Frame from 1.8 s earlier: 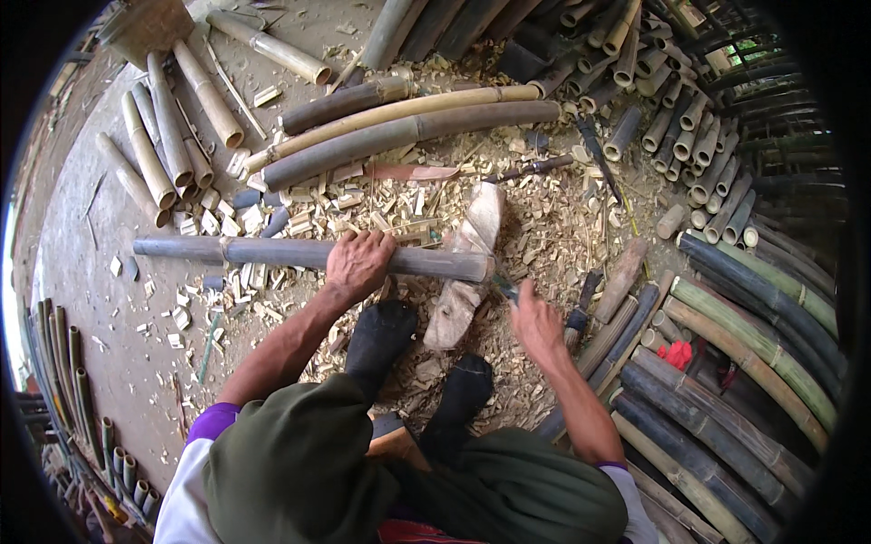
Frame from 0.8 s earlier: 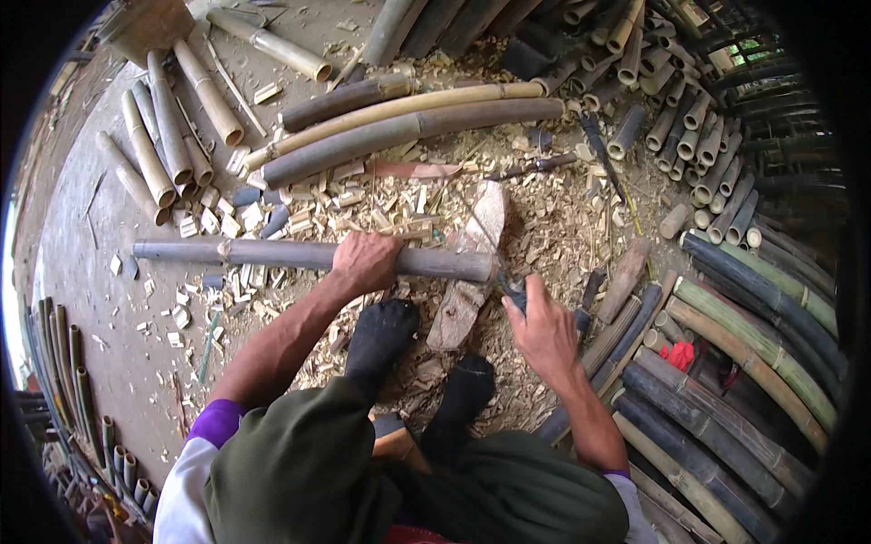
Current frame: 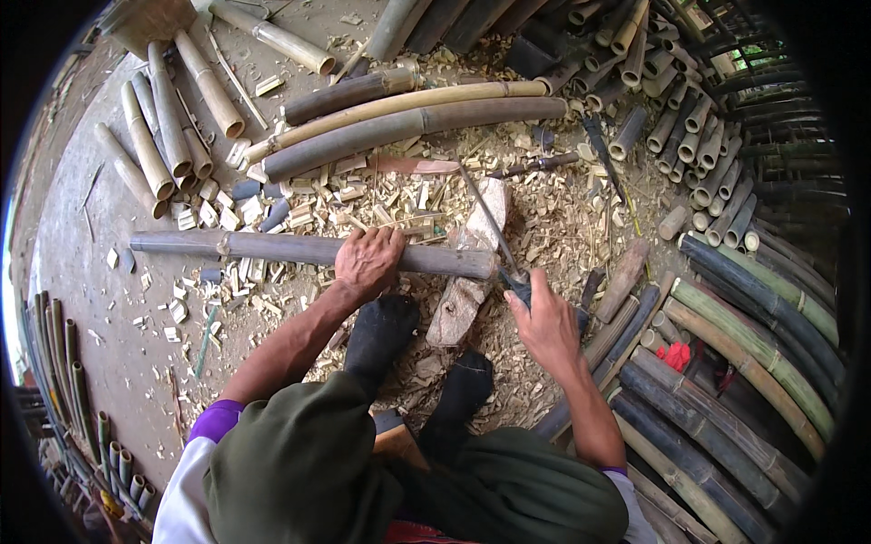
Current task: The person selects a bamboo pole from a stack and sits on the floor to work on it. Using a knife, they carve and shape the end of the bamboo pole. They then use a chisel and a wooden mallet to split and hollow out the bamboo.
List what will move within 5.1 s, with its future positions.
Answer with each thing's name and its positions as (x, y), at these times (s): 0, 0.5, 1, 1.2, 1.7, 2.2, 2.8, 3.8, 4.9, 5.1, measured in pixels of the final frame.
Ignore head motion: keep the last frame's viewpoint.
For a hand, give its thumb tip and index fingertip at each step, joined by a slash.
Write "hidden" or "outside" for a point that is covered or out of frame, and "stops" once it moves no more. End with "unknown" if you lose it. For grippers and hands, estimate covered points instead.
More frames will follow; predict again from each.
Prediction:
long knife with dark handle: (501, 242) (507, 245) (528, 263) (510, 258) (499, 245) (515, 264) (496, 254) (514, 247) (505, 258) (522, 250)
left hand: (392, 256)/(394, 242) (390, 257)/(396, 238) (407, 273)/(397, 253) (403, 267)/(391, 252) (391, 264)/(392, 245) (397, 256)/(398, 244) (402, 248)/(403, 236) (399, 252)/(397, 242) (402, 259)/(405, 247) (406, 261)/(413, 236)

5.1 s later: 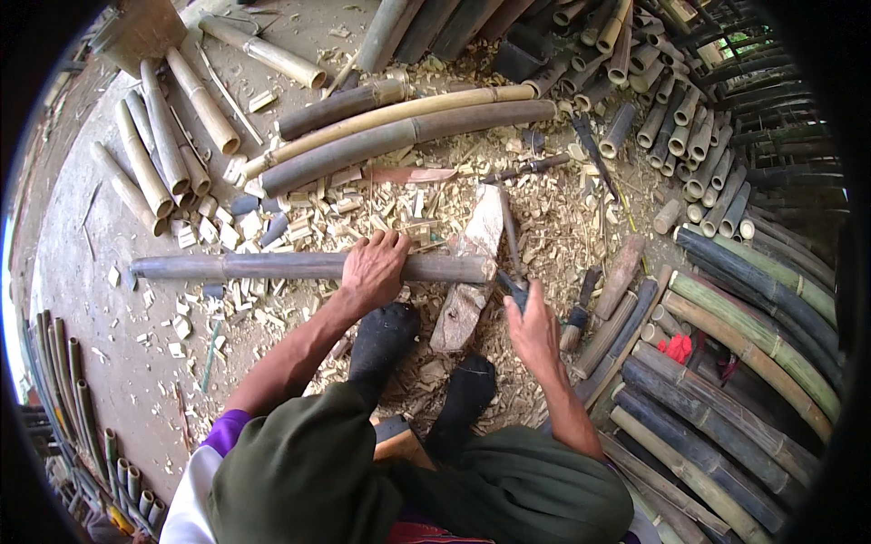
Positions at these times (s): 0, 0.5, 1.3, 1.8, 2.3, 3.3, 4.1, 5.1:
dark gray-brown bamboo pole: (310, 267) (307, 266) (145, 286) (138, 212) (153, 101) (276, 135) (303, 193) (312, 177)
long knife with dark handle: (513, 253) (531, 296) (545, 313) (545, 313) (545, 313) (540, 306) (578, 250) (549, 273)
pale wooden chopping block: (470, 269) (470, 269) (470, 269) (479, 267) (497, 261) (553, 272) stops
thin bamboo strip: (425, 248) (425, 248) (379, 145) (378, 49) (402, 63) stops
left hand: (401, 269)/(406, 245) (253, 259)/(261, 269) unknown
right hand: (515, 301)/(530, 294) (531, 315)/(552, 301) (401, 170)/(405, 145) (446, 297)/(505, 268) (458, 246)/(458, 249) (515, 346)/(540, 331) (513, 308)/(521, 295) (501, 296)/(510, 299)

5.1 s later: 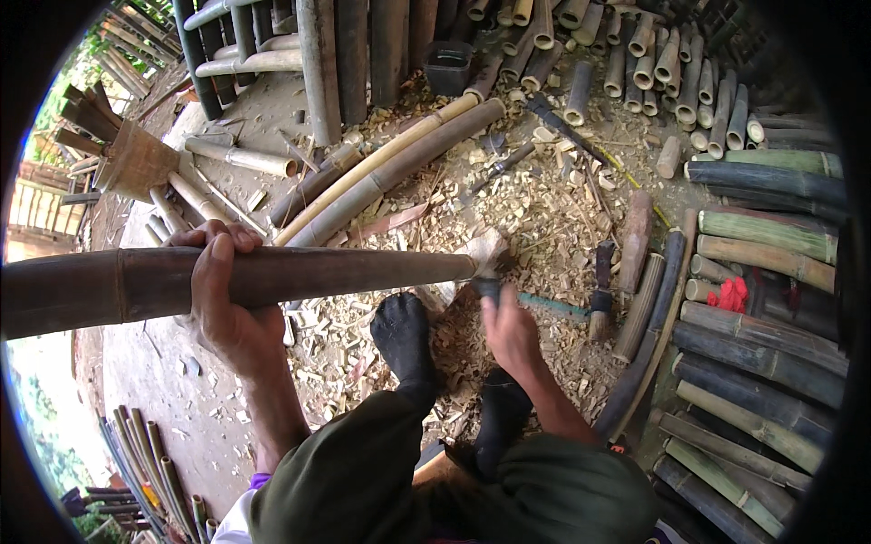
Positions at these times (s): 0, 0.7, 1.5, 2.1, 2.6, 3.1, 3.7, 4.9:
dark gray-brown bamboo pole: (225, 279) (232, 288) (240, 295) (245, 327) (262, 324) (253, 311) (234, 317) (234, 279)
long knife with dark handle: (489, 272) (486, 238) (478, 259) (521, 221) (506, 260) (482, 260) (479, 240) (480, 251)
left hand: (214, 245)/(195, 233) (215, 295)/(187, 254) (235, 327)/(200, 273) (240, 397)/(202, 331) (232, 423)/(217, 337) (243, 360)/(205, 300) (228, 343)/(193, 283) (231, 289)/(208, 226)
right hand: (486, 307)/(500, 306) (496, 296)/(507, 290) (491, 298)/(505, 298) (506, 298)/(517, 296) (492, 310)/(505, 304) (489, 301)/(505, 300) (488, 304)/(502, 292) (486, 303)/(503, 299)

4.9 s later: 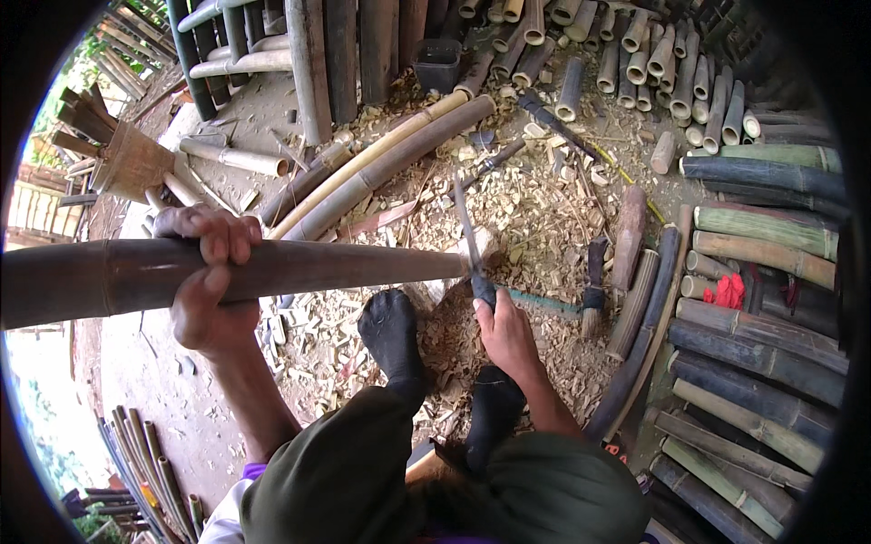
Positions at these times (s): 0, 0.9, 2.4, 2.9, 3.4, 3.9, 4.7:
dark gray-brown bamboo pole: (218, 271) (220, 270) (229, 287) (234, 299) (242, 328) stops
long knife with dark handle: (472, 245) (464, 247) (504, 268) (477, 285) (473, 258) stops
left hand: (215, 281)/(194, 218) (199, 300)/(180, 233) (152, 269)/(150, 250) (154, 295)/(147, 273) (165, 351)/(147, 307) (167, 338)/(150, 298) (164, 324)/(154, 299)
right hand: (481, 299)/(498, 296) (472, 302)/(488, 300) (498, 325)/(505, 317) (489, 334)/(502, 320) (481, 319)/(494, 300) stops

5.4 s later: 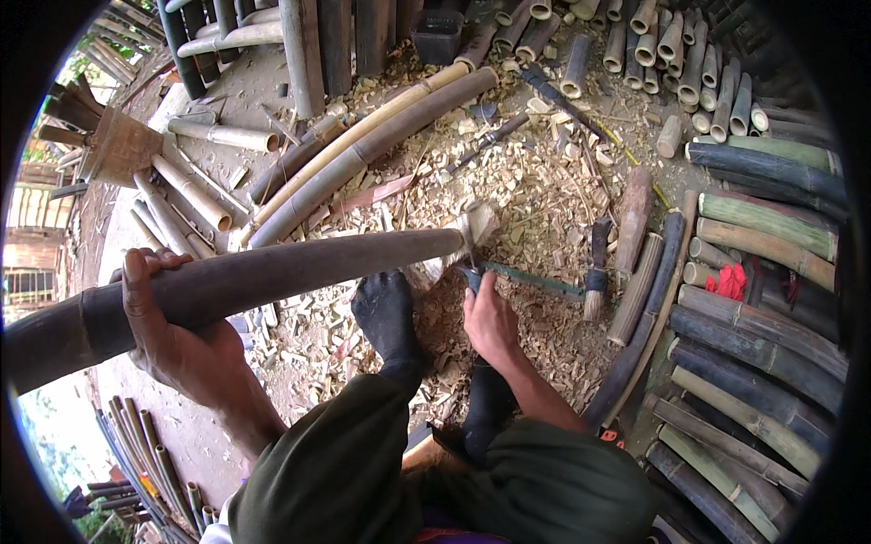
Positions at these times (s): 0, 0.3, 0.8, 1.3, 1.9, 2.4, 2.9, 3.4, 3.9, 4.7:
dark gray-brown bamboo pole: (218, 287) (213, 286) (215, 284) (223, 311) (232, 306) (221, 310) (225, 285) (220, 290) (214, 293) (222, 289)
long knife with dark handle: (470, 252) (465, 232) (478, 249) (468, 240) (482, 263) (474, 246) (472, 251) (471, 236) (465, 222) (464, 226)
left hand: (130, 271)/(143, 266) (136, 276)/(129, 256) (129, 281)/(121, 259) (135, 325)/(114, 294) (134, 309)/(118, 283) (119, 311)/(134, 287) (127, 315)/(111, 268) (134, 295)/(121, 264) (131, 291)/(121, 267) (134, 299)/(118, 271)
right hand: (468, 293)/(484, 283) (465, 287)/(481, 280) (485, 306)/(498, 298) (482, 297)/(495, 287) (475, 295)/(491, 284) (473, 301)/(488, 290) (474, 308)/(487, 297) (474, 285)/(488, 281) (469, 285)/(485, 278) (468, 290)/(484, 278)

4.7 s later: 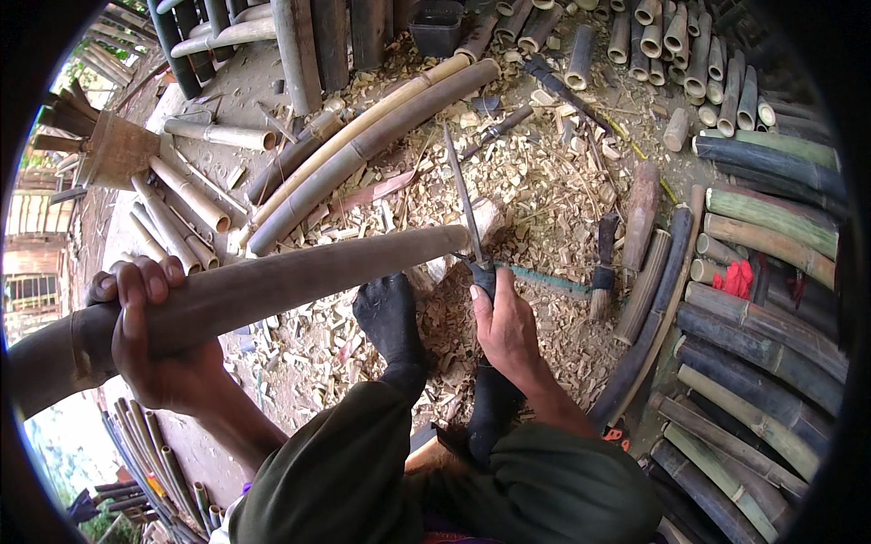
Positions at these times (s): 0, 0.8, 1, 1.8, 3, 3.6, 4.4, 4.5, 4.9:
dark gray-brown bamboo pole: (218, 301) (214, 310) (219, 309) (257, 228) (373, 114) (490, 172) (516, 235) (518, 235) (520, 226)
long knife with dark handle: (471, 224) (474, 228) (476, 218) (532, 277) (532, 277) (530, 281) (512, 266) (551, 244) (548, 234)
left hand: (129, 316)/(112, 287) (151, 377)/(112, 327) (156, 380)/(115, 326) (231, 217)/(233, 210) (458, 231)/(411, 167) (440, 257)/(429, 234) (394, 352)/(381, 321) (395, 349)/(383, 322) (400, 347)/(390, 319)
right hand: (474, 290)/(491, 278) (482, 285)/(499, 278) (481, 285)/(497, 279) (529, 320)/(552, 305) (518, 345)/(541, 312) (531, 323)/(553, 306) (540, 298)/(550, 295) (557, 276)/(567, 276) (553, 269)/(563, 272)

